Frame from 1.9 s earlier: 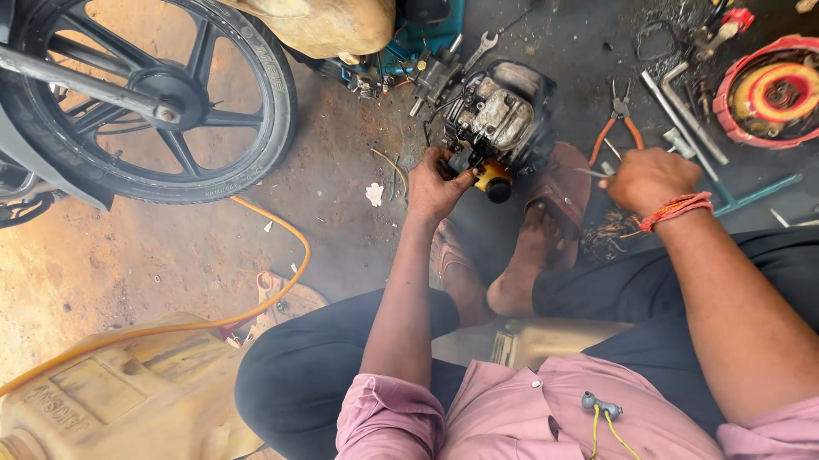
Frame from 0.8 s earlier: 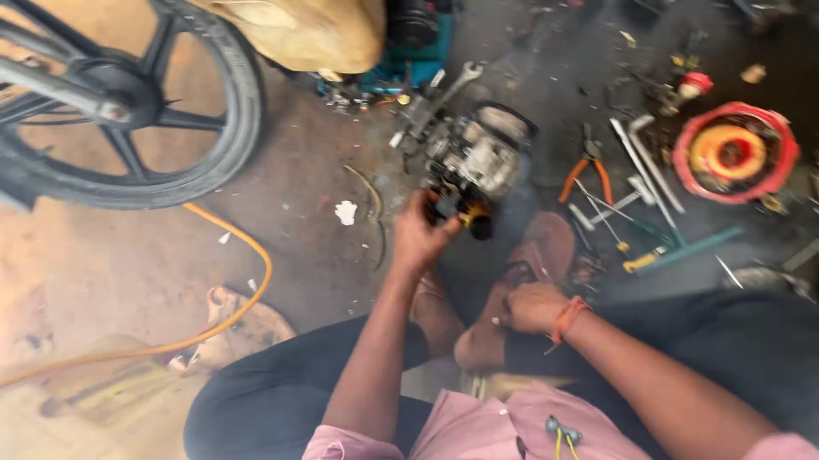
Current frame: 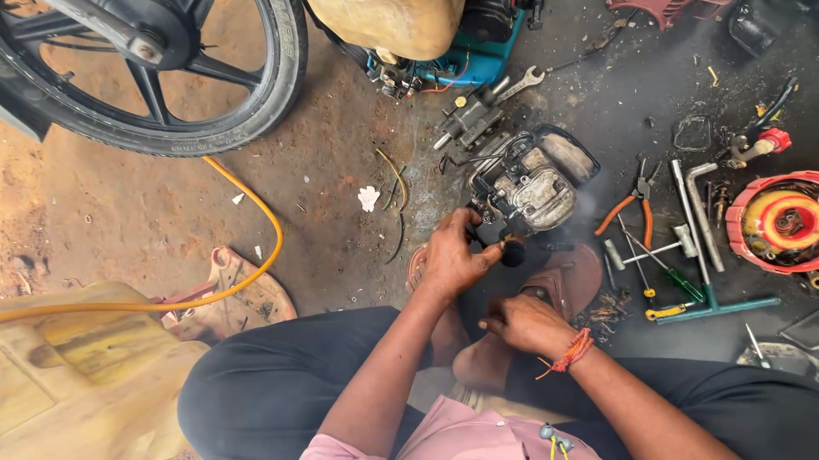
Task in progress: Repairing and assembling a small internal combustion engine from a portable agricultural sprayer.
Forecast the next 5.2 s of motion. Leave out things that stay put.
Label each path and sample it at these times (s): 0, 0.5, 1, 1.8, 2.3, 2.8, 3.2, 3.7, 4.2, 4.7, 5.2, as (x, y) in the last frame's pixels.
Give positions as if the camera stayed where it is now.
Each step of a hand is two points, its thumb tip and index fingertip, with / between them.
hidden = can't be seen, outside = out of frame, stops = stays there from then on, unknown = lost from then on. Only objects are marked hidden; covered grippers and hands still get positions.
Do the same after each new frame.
small metal engine with pump: (527, 183) (529, 189) (533, 191) (540, 185) (534, 192) (535, 193) (537, 193) (534, 196) (533, 195) (534, 210) (539, 209)
left hand: (500, 247)/(475, 220) (500, 251)/(476, 223) (502, 252)/(480, 224) (511, 245)/(497, 207) (500, 255)/(486, 219) (503, 253)/(485, 223) (502, 249)/(488, 215) (487, 190)/(461, 173) (499, 90)/(474, 93) (499, 103)/(476, 101) (504, 130)/(471, 91)
right hand: (484, 326)/(495, 321) (483, 332)/(494, 326) (479, 335)/(489, 325) (478, 335)/(490, 325) (481, 334)/(492, 325) (479, 332)/(490, 321) (478, 332)/(489, 323) (488, 339)/(498, 329) (573, 257)/(570, 244) (583, 255)/(578, 240) (646, 233)/(648, 234)

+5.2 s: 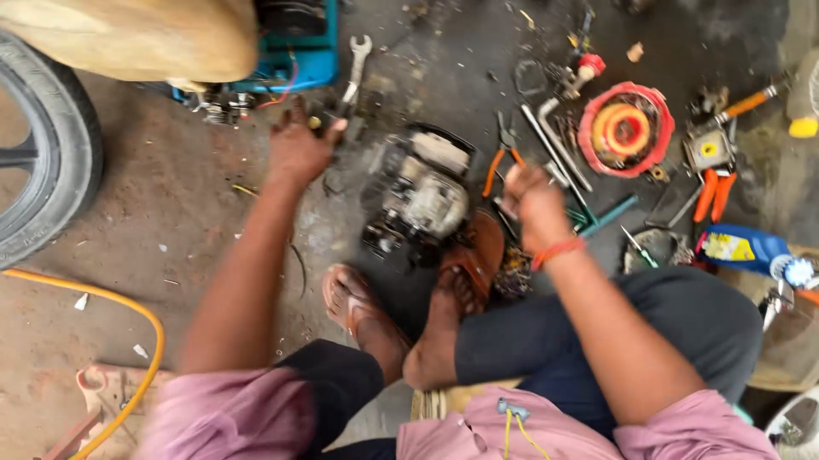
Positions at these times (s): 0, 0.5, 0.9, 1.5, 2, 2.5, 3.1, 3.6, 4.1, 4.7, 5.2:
small metal engine with pump: (412, 189) (394, 181) (394, 199) (379, 191) (556, 182) (581, 156) (523, 183) (453, 202) (457, 215) (450, 144) (463, 148)
green-handled screwdriver: (539, 201) (539, 201) (539, 201) (539, 201) (539, 201) (539, 201) (570, 172) (522, 152) (522, 167) (542, 83) (575, 105)
left hand: (344, 125)/(291, 94) (231, 183)/(198, 152) (300, 139)/(296, 143) (292, 141)/(243, 115) (391, 152)/(316, 104) (459, 159)/(393, 77) (475, 154)/(448, 66) (474, 149)/(466, 91) (489, 160)/(472, 92) (496, 85)/(507, 26) (514, 92)/(530, 57)
right hand: (508, 177)/(511, 176) (582, 172)/(585, 161) (471, 209)/(460, 207) (449, 194)/(432, 191) (603, 103)/(552, 95) (595, 195)/(591, 177) (575, 179)/(575, 159) (539, 159)/(533, 136) (563, 171)/(540, 161) (564, 91)/(555, 72) (593, 109)/(593, 97)

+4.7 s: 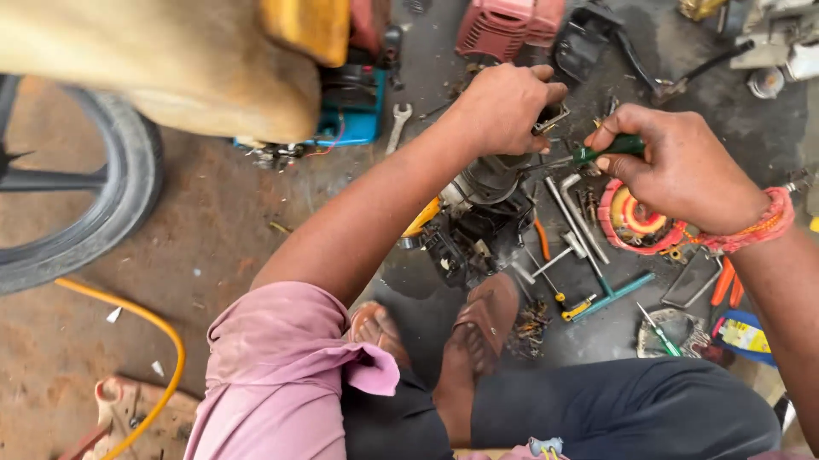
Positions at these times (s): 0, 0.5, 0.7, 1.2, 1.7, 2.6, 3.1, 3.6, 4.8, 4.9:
small metal engine with pump: (486, 198) (501, 202) (495, 204) (497, 194) (485, 198) (488, 206) (508, 180) hidden (461, 196) (462, 193)
green-handled screwdriver: (586, 155) (617, 178) (609, 167) (597, 177) (592, 177) (593, 194) (576, 258) (563, 307) stops
left hand: (540, 147)/(557, 93) (557, 155)/(578, 123) (563, 163)/(584, 139) (552, 167)/(586, 108) (556, 157)/(575, 106) (567, 163)/(580, 106) (569, 136)/(575, 67) unknown
right hand: (609, 164)/(601, 144) (640, 182)/(641, 171) (634, 170)/(634, 158) (626, 177)/(631, 166) (616, 182)/(622, 185) (601, 208)/(592, 188) (590, 264)/(611, 231) (581, 229)/(574, 218) (517, 235)/(498, 238) (512, 239)/(501, 239)

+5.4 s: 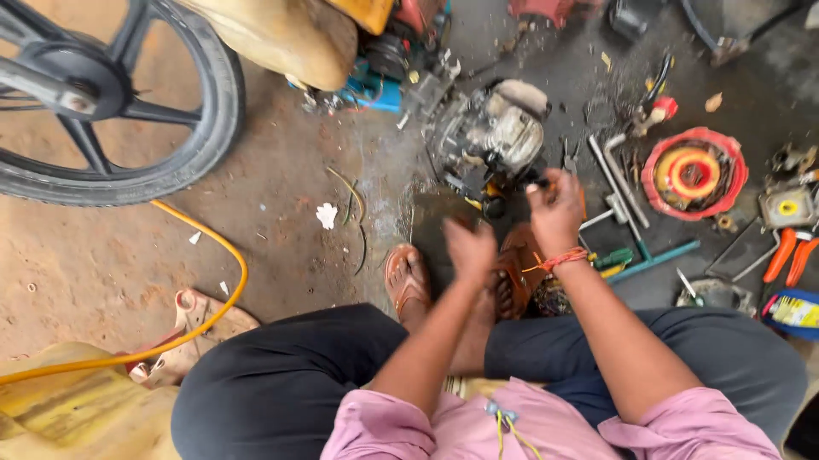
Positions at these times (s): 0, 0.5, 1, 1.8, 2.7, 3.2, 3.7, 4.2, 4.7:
small metal engine with pump: (486, 134) (486, 134) (486, 134) (486, 134) (476, 165) (486, 168) (483, 170) (482, 159) (481, 152)
black starter cord handle: (540, 187) (543, 200) (537, 210) (570, 243) (520, 235) (594, 293) (735, 401) (521, 262) (539, 282)
left hand: (476, 218)/(451, 216) (513, 230)/(530, 190) (511, 225)/(516, 216) (495, 249)/(495, 221) (479, 192)/(428, 171) (483, 193)/(435, 167) (479, 199)/(458, 178) (486, 201)/(463, 176) (483, 187)/(462, 171)
right hand: (531, 189)/(546, 173) (542, 188)/(540, 181) (532, 192)/(527, 191) (562, 242)/(558, 231) (507, 227)/(504, 218) (636, 377)/(637, 328) (717, 415)/(714, 383) (500, 265)/(509, 250) (533, 275)/(539, 265)

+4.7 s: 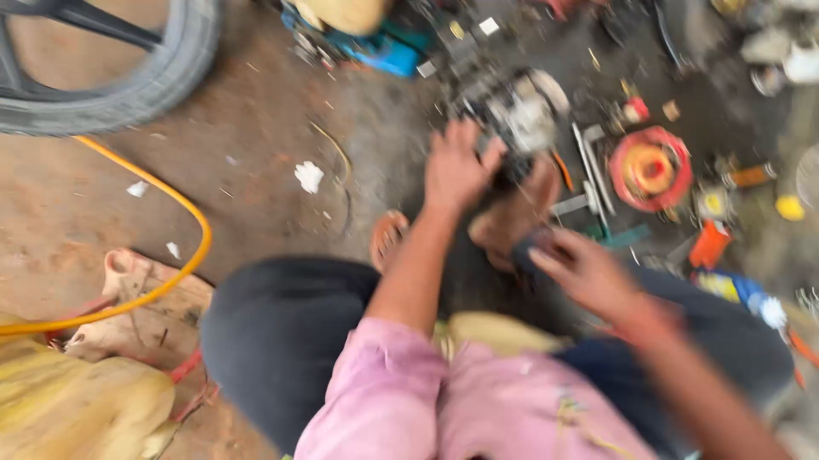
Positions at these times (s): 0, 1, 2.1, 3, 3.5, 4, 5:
small metal engine with pump: (512, 112) (540, 115) (523, 136) (557, 112) (556, 119) (565, 122) (552, 131)
green-handled screwdriver: (588, 255) (588, 255) (588, 255) (564, 250) (575, 256) (569, 212) (556, 208)
left hand: (506, 149)/(481, 132) (512, 144)/(488, 132) (502, 149)/(478, 134) (512, 142)/(485, 128) (511, 171)/(489, 140) (512, 175)/(495, 140) (494, 182)/(478, 141)
right hand: (541, 240)/(541, 232) (492, 259)/(499, 236) outside (580, 238)/(567, 226) (587, 264)/(581, 251) (550, 229)/(557, 219) (533, 214)/(531, 216)

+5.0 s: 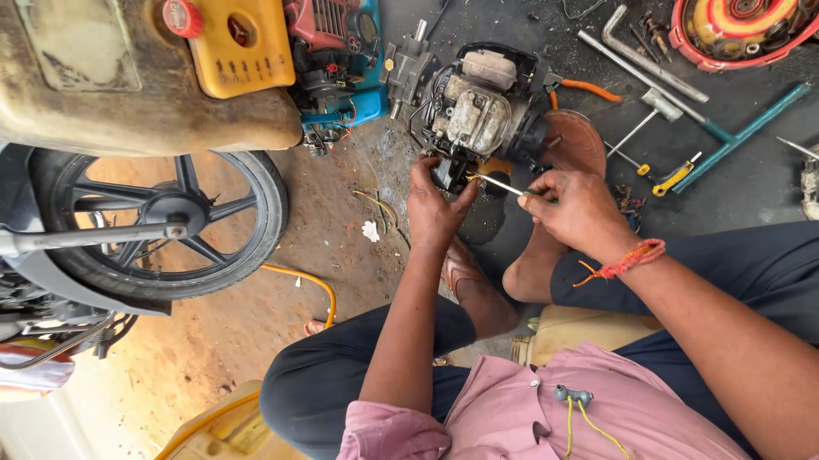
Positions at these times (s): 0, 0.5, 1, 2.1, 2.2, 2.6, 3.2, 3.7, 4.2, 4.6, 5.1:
right hand: (522, 199)/(533, 194) (516, 189)/(524, 195) (516, 186)/(517, 203) (514, 198)/(519, 197) (513, 204)/(521, 195) (522, 209)/(522, 192) (530, 211)/(537, 186) (526, 209)/(534, 185) (524, 207)/(535, 186) (530, 211)/(539, 191) (524, 205)/(535, 201)

